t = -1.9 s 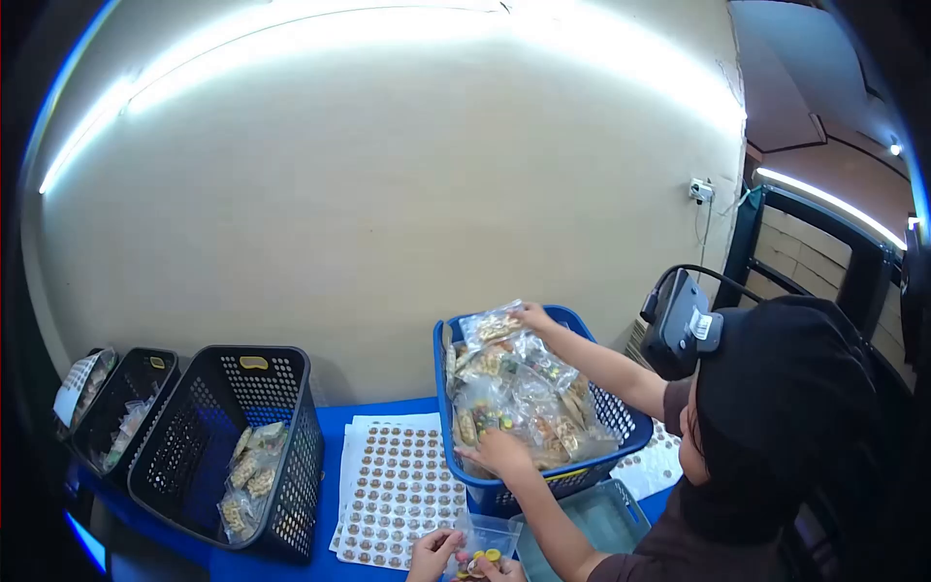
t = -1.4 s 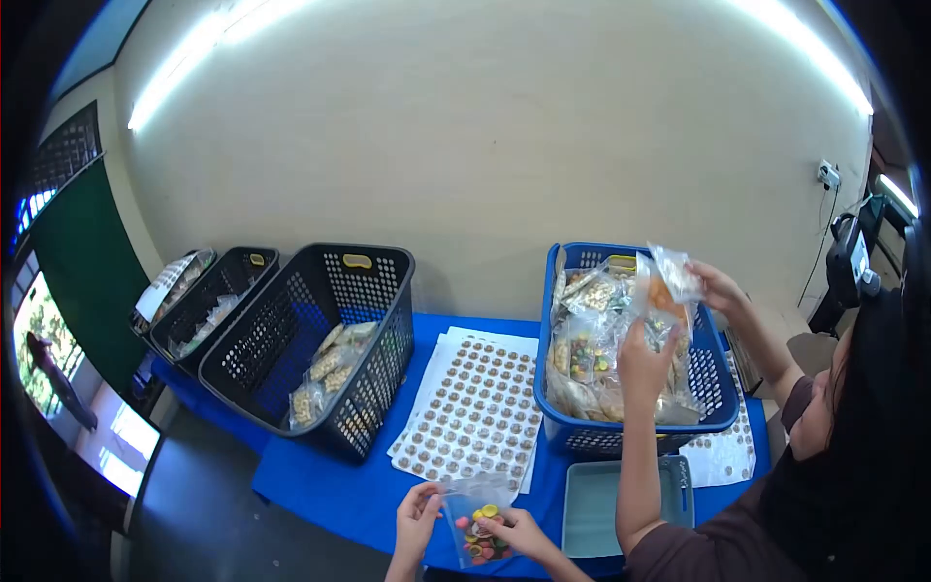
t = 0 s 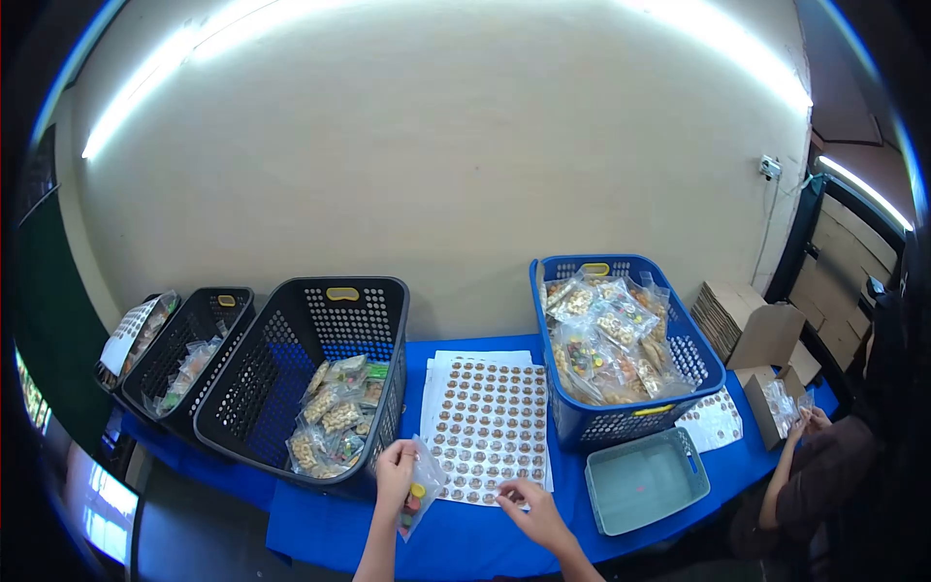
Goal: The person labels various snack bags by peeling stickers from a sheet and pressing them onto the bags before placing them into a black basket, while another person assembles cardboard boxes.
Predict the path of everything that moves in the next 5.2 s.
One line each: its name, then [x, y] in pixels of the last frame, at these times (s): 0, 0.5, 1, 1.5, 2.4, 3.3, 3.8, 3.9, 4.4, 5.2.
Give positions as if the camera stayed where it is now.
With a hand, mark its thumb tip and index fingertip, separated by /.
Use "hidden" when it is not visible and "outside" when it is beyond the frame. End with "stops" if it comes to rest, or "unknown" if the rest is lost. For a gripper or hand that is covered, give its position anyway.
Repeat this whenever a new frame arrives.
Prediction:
clear bag of colorful round candies: [417, 490] [490, 515] [465, 486] [518, 472] [576, 441] [732, 368] [611, 367] stops
left hand: [411, 445]/[418, 450] [479, 502]/[487, 500] [452, 464]/[450, 471] [517, 442]/[515, 452] [592, 459]/[592, 459] [518, 499]/[526, 495] [508, 522]/[499, 516] [506, 524]/[491, 514] [513, 513]/[489, 502] [298, 430]/[304, 427]
right hand: [495, 504]/[497, 492] [502, 513]/[507, 508] [477, 505]/[487, 507] [555, 495]/[560, 495] [628, 467]/[630, 468] [740, 404]/[723, 407] [673, 425]/[672, 423] [652, 459]/[653, 452] [616, 512]/[621, 506] [517, 506]/[524, 496]

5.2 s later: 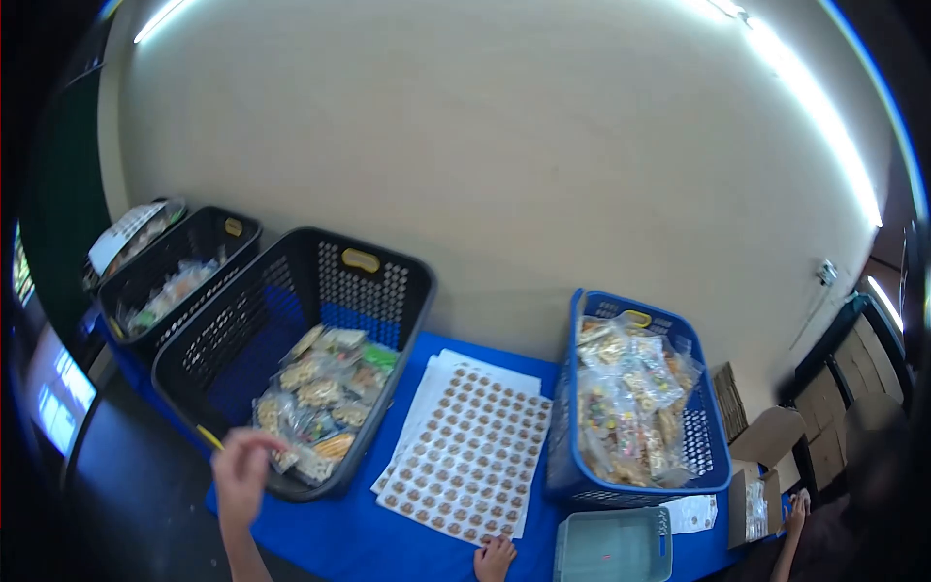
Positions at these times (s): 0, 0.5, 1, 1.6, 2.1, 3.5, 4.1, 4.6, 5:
clear bag of yellow-orange snack sticks: [333, 445] [333, 445] [328, 447] [324, 448] [335, 447] [346, 454] [343, 452] [345, 442] [383, 360]
left hand: [262, 450]/[271, 445] [327, 374]/[334, 360] [317, 462]/[317, 448] [314, 467]/[316, 446] [330, 460]/[325, 442] [346, 487]/[346, 453] [338, 477]/[326, 445] [347, 453]/[331, 439] [366, 369]/[381, 341]

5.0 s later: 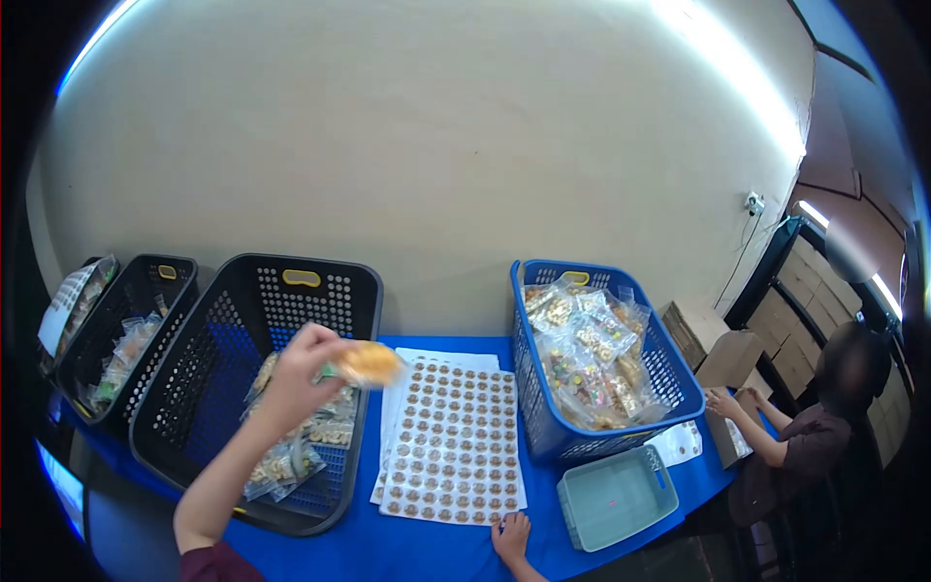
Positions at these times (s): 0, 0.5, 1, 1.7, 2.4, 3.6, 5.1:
clear bag of yellow-orange snack sticks: [365, 364] [468, 511] [368, 496] [316, 471] [329, 478] [458, 495] [454, 518]
round brown label sticker: hidden hidden hidden [496, 521] [504, 521] [468, 504] [458, 522]
left hand: [347, 379]/[355, 347] [437, 528]/[466, 508] [382, 517]/[371, 496] [299, 484]/[314, 465] [335, 498]/[331, 475] [466, 512]/[458, 500] [456, 529]/[456, 514]
right hand: [498, 524]/[507, 523] [480, 539]/[468, 524] [456, 533]/[457, 522] [494, 521]/[498, 518] [506, 515]/[502, 515] [477, 505]/[485, 503] [468, 518]/[465, 514]

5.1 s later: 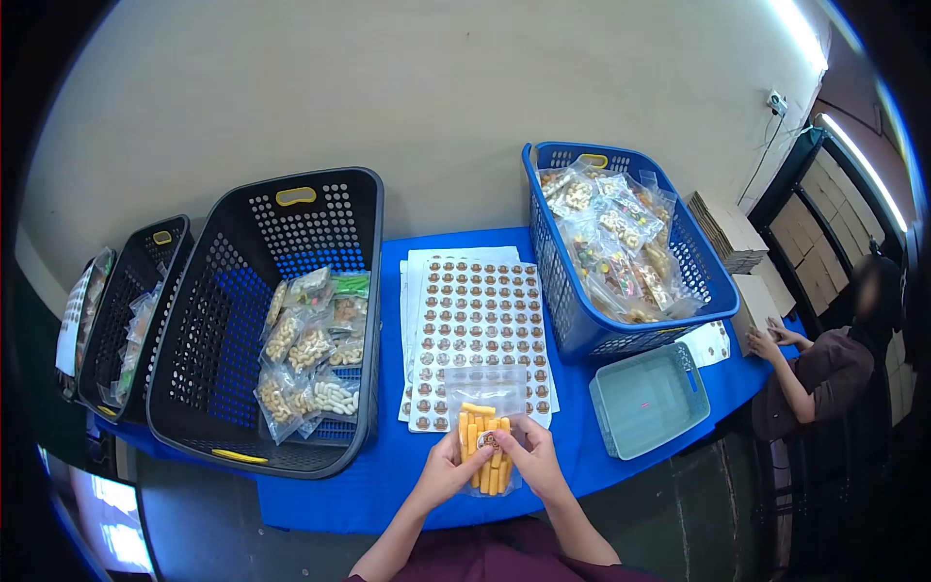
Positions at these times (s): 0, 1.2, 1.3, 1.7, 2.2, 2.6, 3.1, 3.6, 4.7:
clear bag of yellow-orange snack sticks: [484, 435] [555, 408] [583, 398] [652, 387] [663, 384] [665, 382] [642, 390] [630, 411] [590, 400]
round brown label sticker: [489, 439] [559, 418] [586, 407] [655, 393] [666, 389] [670, 383] [648, 395] [635, 417] hidden
left hand: [488, 448]/[486, 429] [550, 409]/[549, 406] [581, 399]/[576, 395] [649, 396]/[640, 386] [665, 391]/[654, 382] [670, 385]/[659, 375] [625, 362]/[620, 357] [619, 388]/[616, 388] [587, 366]/[585, 373]
right hand: [499, 434]/[496, 429] [573, 424]/[558, 415] [599, 416]/[582, 410] [668, 394]/[652, 387] [672, 387]/[661, 381] [677, 373]/[663, 373] [648, 400]/[642, 392] [658, 408]/[663, 374] [651, 446]/[650, 429]

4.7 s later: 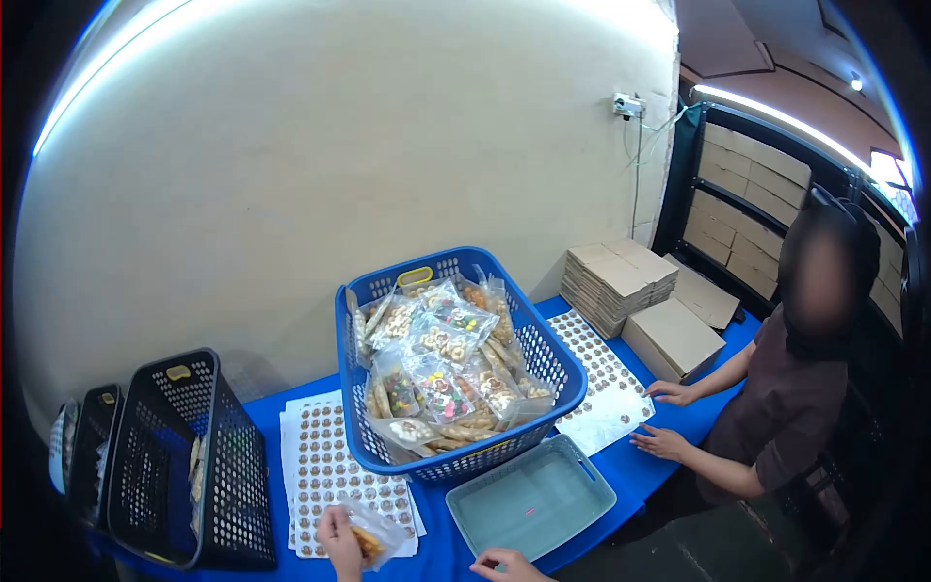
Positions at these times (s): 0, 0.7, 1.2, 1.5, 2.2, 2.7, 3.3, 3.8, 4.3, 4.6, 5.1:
clear bag of yellow-orange snack sticks: [371, 537] [447, 558] [422, 549] [376, 530] [401, 514] [431, 493] [508, 379] [481, 395] stops
round brown label sticker: hidden hidden hidden hidden [414, 525] [427, 503] hidden hidden hidden hidden hidden
left hand: [339, 510]/[347, 515] [446, 544]/[447, 544] [400, 523]/[402, 530] [332, 519]/[349, 526] [402, 528]/[412, 512] [397, 554]/[400, 525] [339, 572]/[341, 562] [315, 565]/[316, 554] [131, 500]/[135, 494] [175, 448]/[177, 448] [259, 535]/[260, 521]
right hand: [472, 576]/[471, 558] [456, 548]/[456, 545] [448, 552]/[449, 548] [463, 556]/[458, 536] [459, 568]/[451, 541] [477, 544]/[465, 528] [512, 431]/[526, 409] [440, 504]/[435, 503] outside/[382, 576] stops

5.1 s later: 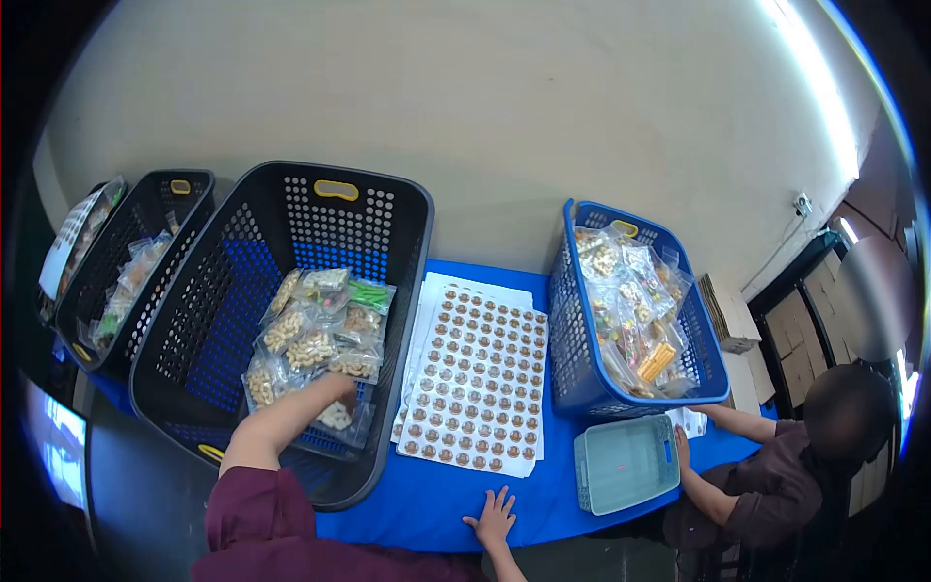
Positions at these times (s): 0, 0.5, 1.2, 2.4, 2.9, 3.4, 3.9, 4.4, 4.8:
clear bag of white oblong snacks: [337, 416] [374, 344] [469, 505] [493, 477] [532, 473] [571, 478] [579, 481] [595, 481] [614, 480]
round brown label sticker: hidden hidden [518, 472] [526, 476] [586, 463] [592, 486] [592, 487] [603, 490] [619, 489]
left hand: [353, 417]/[354, 397] [356, 347]/[352, 332] [450, 475]/[473, 480] [484, 477]/[493, 468] [526, 476]/[527, 465] [566, 481]/[569, 477] [585, 495]/[579, 481] [598, 495]/[589, 478] [609, 495]/[599, 473]
right hand: [463, 519]/[490, 493] [464, 519]/[490, 493] [495, 494]/[514, 476] [518, 480]/[523, 476] [593, 466]/[591, 460] [597, 482]/[602, 465] [601, 483]/[610, 464] [606, 485]/[610, 464] [631, 478]/[621, 467]

